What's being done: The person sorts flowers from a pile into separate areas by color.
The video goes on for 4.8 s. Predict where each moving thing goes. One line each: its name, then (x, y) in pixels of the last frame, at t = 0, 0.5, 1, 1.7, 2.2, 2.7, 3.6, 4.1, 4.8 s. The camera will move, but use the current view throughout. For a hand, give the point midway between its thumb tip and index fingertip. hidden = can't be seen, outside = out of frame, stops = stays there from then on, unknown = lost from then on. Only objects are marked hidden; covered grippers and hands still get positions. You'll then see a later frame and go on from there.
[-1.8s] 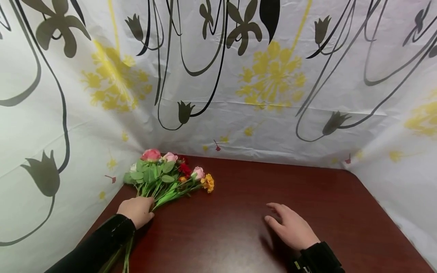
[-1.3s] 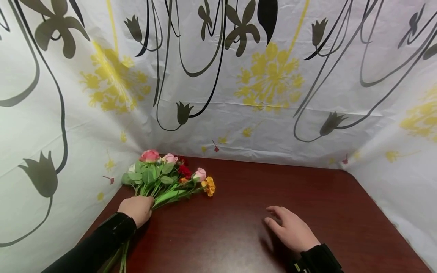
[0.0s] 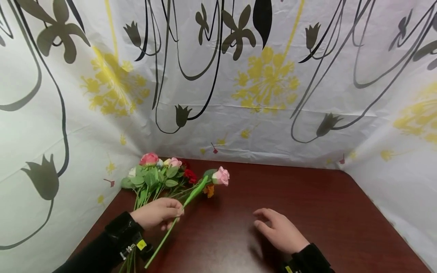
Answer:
orange-yellow tulip: (187, 203) (226, 210) (245, 209) (327, 211) (341, 213) (356, 214) (362, 226) stops
light pink rose with straight stem: (207, 180) (235, 187) (232, 191) (307, 200) (321, 204) (336, 208) (336, 208) (333, 207) (306, 181)
left hand: (184, 216) (225, 231) (235, 237) (221, 232) (217, 233) (214, 229) (275, 208) (277, 214) (274, 222)
right hand: (255, 220) (229, 222) (250, 223) (336, 224) unknown

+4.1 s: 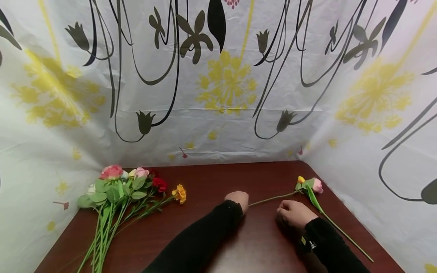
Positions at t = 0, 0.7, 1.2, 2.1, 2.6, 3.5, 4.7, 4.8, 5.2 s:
light pink rose with straight stem: (294, 193) (269, 174) (262, 186) (283, 206) (277, 205) (273, 200) stops
orange carnation: (161, 203) (161, 203) (161, 203) (161, 203) (161, 203) (157, 205) (190, 187) (194, 186) (204, 182)
left hand: (248, 208) (245, 216) (252, 250) (220, 241) (197, 232) (142, 218) (181, 198) (185, 197) (202, 204)
right hand: (282, 215) (273, 195) (259, 201) (291, 223) (289, 220) (272, 212) (250, 207) (248, 207) (228, 209)

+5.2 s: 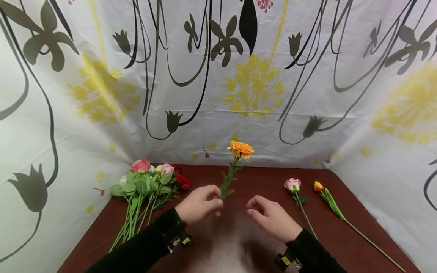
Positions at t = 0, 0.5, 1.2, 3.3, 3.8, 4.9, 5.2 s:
orange carnation: (227, 182) (225, 190) (269, 197) (361, 214) stops
light pink rose with bent stem: (167, 172) (167, 172) (167, 172) (167, 172) (167, 172) (164, 181) (163, 184)
left hand: (224, 204) (238, 211) (223, 217) (198, 222) (167, 201) (153, 205) (162, 199)
right hand: (250, 212) (237, 217) (284, 219) unknown

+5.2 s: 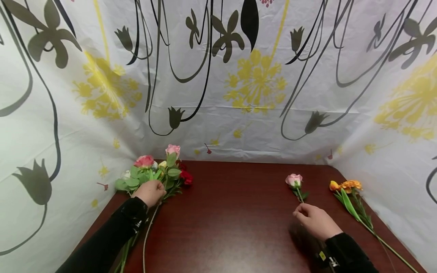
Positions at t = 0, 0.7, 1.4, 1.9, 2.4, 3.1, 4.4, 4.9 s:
light pink rose with bent stem: (166, 180) (199, 181) (221, 186) (227, 187) (249, 193) (326, 207) (314, 209) (314, 209)
left hand: (164, 195) (202, 189) (225, 195) (232, 198) (232, 202) (201, 207) (176, 211) (146, 200)
right hand: (296, 216) (255, 208) (227, 208) (231, 206) (255, 206) (335, 224) unknown

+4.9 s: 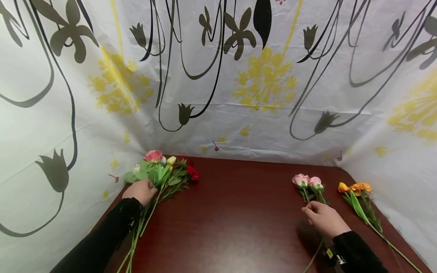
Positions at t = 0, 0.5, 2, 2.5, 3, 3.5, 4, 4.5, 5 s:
large deep pink rose: (152, 168) (153, 171) (209, 178) (226, 182) (229, 183) (275, 186) (335, 203) (335, 210) (327, 211)
left hand: (155, 193) (148, 195) (212, 184) (229, 191) (233, 194) (219, 199) (189, 200) (182, 202) (182, 202)
right hand: (307, 213) (304, 215) (249, 202) (230, 197) (235, 201) (283, 201) (343, 219) (344, 230) (335, 227)

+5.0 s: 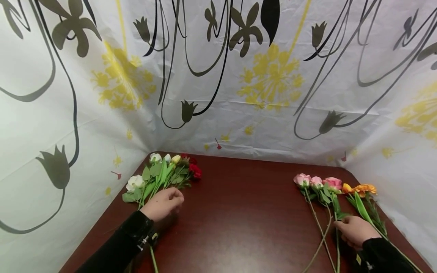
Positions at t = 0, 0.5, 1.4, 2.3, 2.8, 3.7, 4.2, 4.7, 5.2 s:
small white rose: (155, 161) (155, 161) (155, 161) (144, 178) (189, 182) (247, 196) (265, 199) (288, 207) (287, 211)
left hand: (184, 201) (165, 193) (142, 207) (141, 194) (187, 200) (244, 228) (239, 228) (202, 221) (167, 215)
right hand: (340, 229) (324, 218) (310, 216) (305, 215) (274, 211) (249, 207) (271, 210) (294, 216) (292, 218)

